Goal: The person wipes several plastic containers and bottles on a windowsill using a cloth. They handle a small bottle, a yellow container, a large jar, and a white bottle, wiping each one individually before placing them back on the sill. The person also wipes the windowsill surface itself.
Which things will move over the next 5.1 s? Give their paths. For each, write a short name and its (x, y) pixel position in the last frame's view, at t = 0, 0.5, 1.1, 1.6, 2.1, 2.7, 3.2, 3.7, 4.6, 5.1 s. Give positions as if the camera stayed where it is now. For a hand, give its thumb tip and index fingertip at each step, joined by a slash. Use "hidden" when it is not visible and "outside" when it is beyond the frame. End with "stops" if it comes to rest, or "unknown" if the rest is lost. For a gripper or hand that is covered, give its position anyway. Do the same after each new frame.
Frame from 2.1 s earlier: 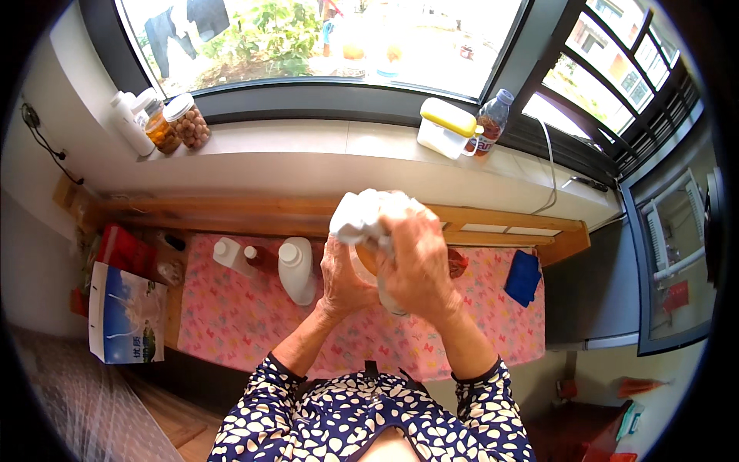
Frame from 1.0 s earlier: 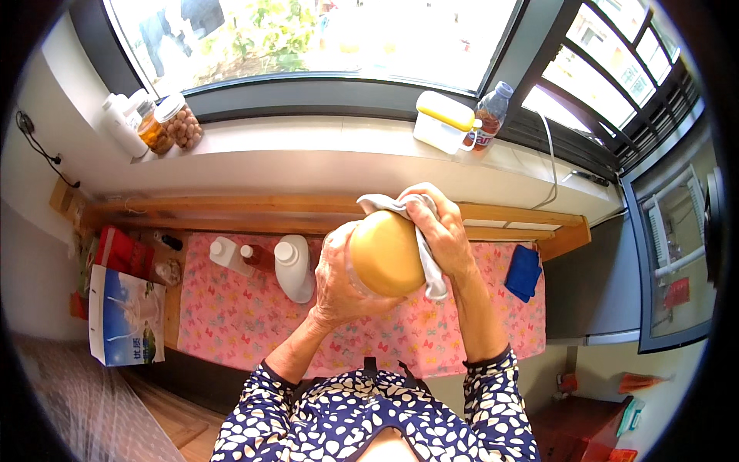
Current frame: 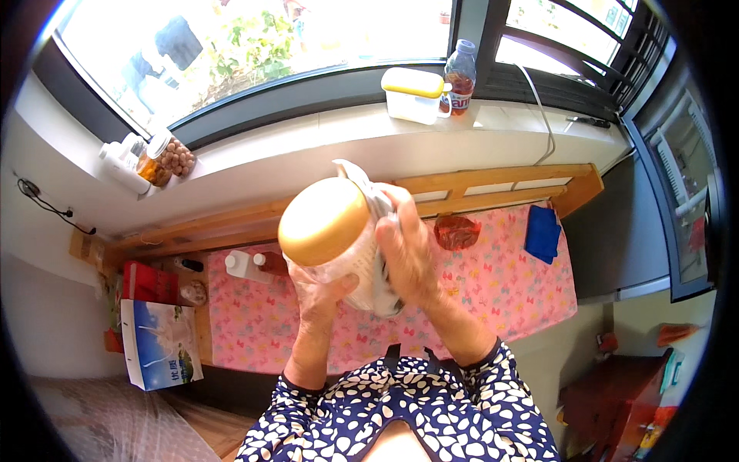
large plastic jar with yellow lid: (335, 237) (337, 245) (338, 238) (297, 270) (308, 281) (273, 241) (282, 259) (262, 250) (246, 286) (239, 303)
light gray cloth: (373, 208) (381, 246) (385, 273) (276, 236) (284, 250) (329, 255) (354, 271) (343, 258) (200, 278) (191, 265)
left hand: (354, 275)/(329, 227) (368, 289)/(337, 238) (375, 276)/(318, 225) (338, 298)/(267, 241) (333, 309)/(281, 238) (299, 266)/(264, 231) (304, 296)/(262, 257) (293, 284)/(232, 248) unknown
right hand: (380, 222)/(377, 188) (380, 272)/(388, 253) (383, 275)/(394, 238) (288, 242)/(274, 222) (256, 240)/(265, 236) (327, 259)/(329, 224) (352, 239)/(332, 230) (346, 244)/(340, 222) (211, 301)/(193, 273) (196, 266)/(198, 257)

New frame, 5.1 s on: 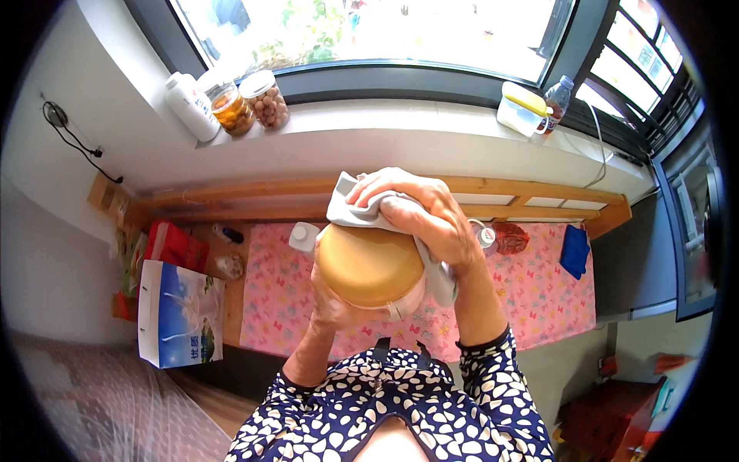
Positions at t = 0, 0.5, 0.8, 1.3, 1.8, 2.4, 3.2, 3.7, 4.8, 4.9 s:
large plastic jar with yellow lid: (371, 268) (385, 219) (375, 279) (345, 249) (360, 231) (351, 244) (329, 246) (356, 223) (343, 251) (340, 242)
light gray cloth: (364, 209) (355, 257) (366, 228) (404, 286) (414, 286) (417, 248) (408, 257) (420, 269) (409, 271) (401, 257)
left hand: (394, 308)/(346, 224) (401, 290)/(359, 229) (413, 308)/(367, 227) (370, 288)/(321, 232) (361, 268)/(306, 212) (383, 292)/(329, 222) (340, 292)/(305, 225) (353, 264)/(305, 214) (341, 290)/(311, 224) (339, 286)/(308, 223)
right hand: (387, 209)/(367, 202) (385, 299)/(370, 268) (385, 246)/(377, 229) (408, 217)/(382, 208) (417, 234)/(392, 219) (419, 234)/(406, 198) (405, 290)/(415, 245) (435, 226)/(397, 207) (381, 221)/(367, 205) (389, 210)/(367, 206)

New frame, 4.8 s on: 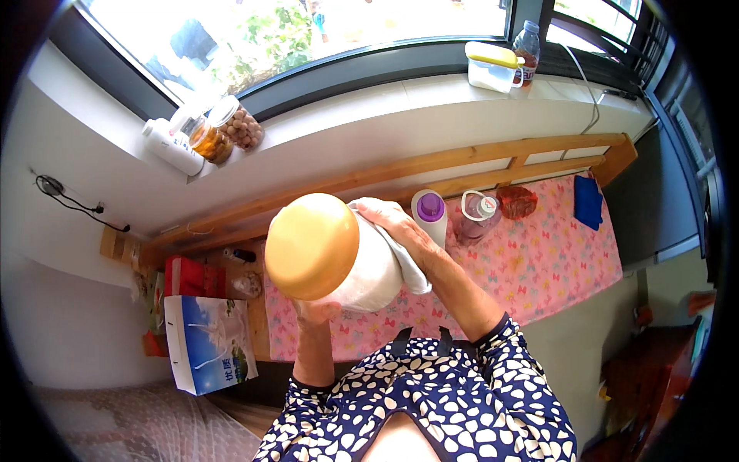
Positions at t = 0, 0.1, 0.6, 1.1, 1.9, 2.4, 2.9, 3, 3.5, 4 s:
large plastic jar with yellow lid: (329, 254) (326, 246) (323, 219) (345, 208) (438, 55) (436, 53) (437, 61) stops
light gray cloth: (404, 260) (395, 247) (404, 297) (400, 208) (454, 231) (453, 228) (427, 236) (416, 238) (390, 245) (344, 161)
clear jar of nuts with white lid: (238, 124) (238, 124) (238, 124) (238, 124) (238, 124) (238, 124) (238, 124) (238, 124) (244, 122) (290, 165)
left hand: (332, 292)/(295, 234) (330, 289)/(293, 233) (326, 243)/(282, 211) (372, 240)/(305, 201) (465, 73)/(403, 32) (464, 70)/(401, 35) (287, 105)/(236, 127) (266, 120)/(223, 140) (270, 122)/(233, 133) (319, 175)/(268, 160)
right hand: (365, 216)/(349, 203) (371, 202)/(350, 203) (384, 265)/(375, 257) (403, 181)/(390, 177) (454, 220)/(449, 218) (459, 223)/(454, 222) (432, 228)/(428, 228) (421, 231)/(416, 231) (393, 234)/(391, 236) (348, 146)/(349, 139)

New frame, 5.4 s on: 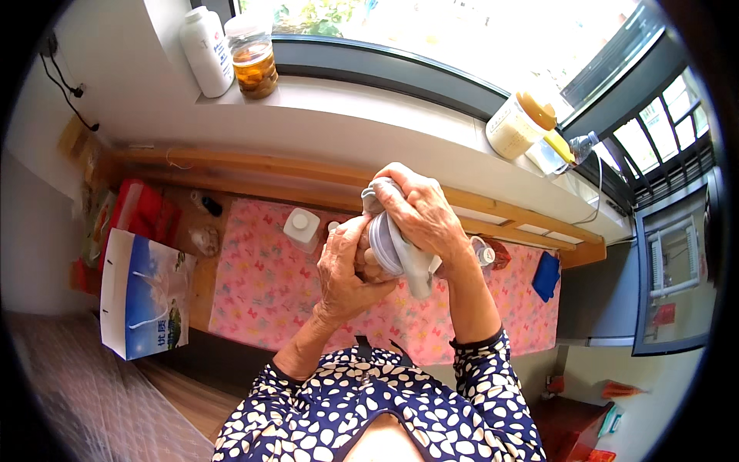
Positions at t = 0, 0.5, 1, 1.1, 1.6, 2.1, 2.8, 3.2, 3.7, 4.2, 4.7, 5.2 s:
light gray cloth: (409, 254) (374, 234) (425, 243) (425, 239) (421, 260) (401, 237) (413, 242) (426, 225) (426, 200) (408, 233) (409, 233) (405, 252)
clear jar of nuts with white lid: (376, 248) (409, 227) (391, 259) (392, 252) (390, 234) (364, 213) (393, 221) (379, 217) (381, 231) (364, 209) (357, 220) (400, 283)
left hand: (396, 273)/(370, 219) (398, 266)/(382, 235) (418, 283)/(391, 223) (423, 280)/(391, 219) (397, 256)/(373, 209) (384, 256)/(353, 201) (386, 255)/(379, 200) (378, 240)/(378, 203) (394, 278)/(384, 223) (370, 238)/(355, 199) (386, 255)/(366, 215) (405, 308)/(389, 227)
right hand: (379, 192)/(377, 188) (380, 285)/(374, 267) (420, 178)/(410, 190) (434, 181)/(421, 185) (414, 265)/(445, 229) (422, 208)/(424, 178) (417, 214)/(403, 201) (420, 238)/(441, 212) (447, 196)/(438, 169) (413, 240)/(415, 211) (399, 261)/(421, 234) (409, 239)/(378, 231)

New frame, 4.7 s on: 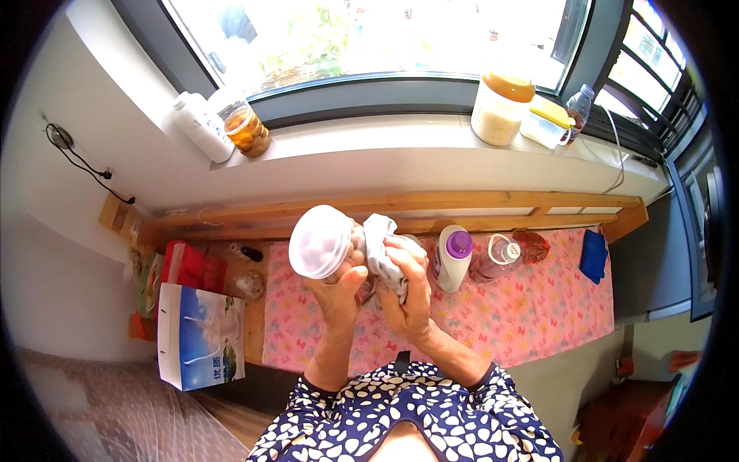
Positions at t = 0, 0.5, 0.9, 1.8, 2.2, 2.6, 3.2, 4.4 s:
light gray cloth: (383, 251) (367, 270) (366, 228) (371, 242) (385, 259) (353, 300) (374, 229) (406, 185)
clear jar of nuts with white lid: (331, 248) (385, 297) (355, 266) (334, 251) (344, 268) (316, 244) (345, 248) (423, 279)
left hand: (367, 274)/(346, 242) (399, 321)/(371, 248) (379, 295)/(344, 246) (357, 274)/(349, 250) (361, 299)/(336, 248) (302, 257)/(310, 260) (319, 264)/(352, 243) (446, 309)/(405, 255)
right hand: (383, 278)/(391, 249) (360, 258)/(344, 255) (375, 218)/(357, 220) (369, 278)/(376, 242) (348, 230)/(333, 226) (366, 262)/(348, 257) (389, 254)/(391, 229) (424, 179)/(416, 164)

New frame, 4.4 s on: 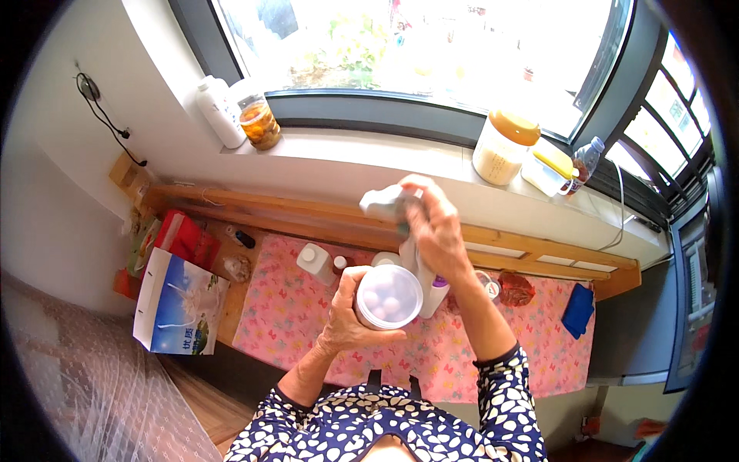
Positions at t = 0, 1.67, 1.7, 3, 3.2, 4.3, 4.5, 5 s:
light gray cloth: (390, 206) (426, 155) (422, 153) (431, 159) (368, 154) (395, 125) (362, 116) (304, 132)
clear jar of nuts with white lid: (388, 298) (277, 253) (277, 252) (299, 255) (292, 252) (284, 252) (290, 257) (284, 260)
left hand: (404, 331)/(375, 272) (292, 267)/(273, 244) (292, 267)/(274, 244) (311, 273)/(294, 247) (307, 269)/(286, 242) (294, 264)/(283, 244) (301, 272)/(285, 248) (295, 274)/(279, 249)
right hand: (409, 203)/(403, 188) (429, 149)/(440, 143) (422, 148)/(435, 142) (416, 149)/(431, 139) (364, 134)/(372, 132) (392, 141)/(400, 118) (360, 128)/(362, 109) (308, 141)/(298, 122)

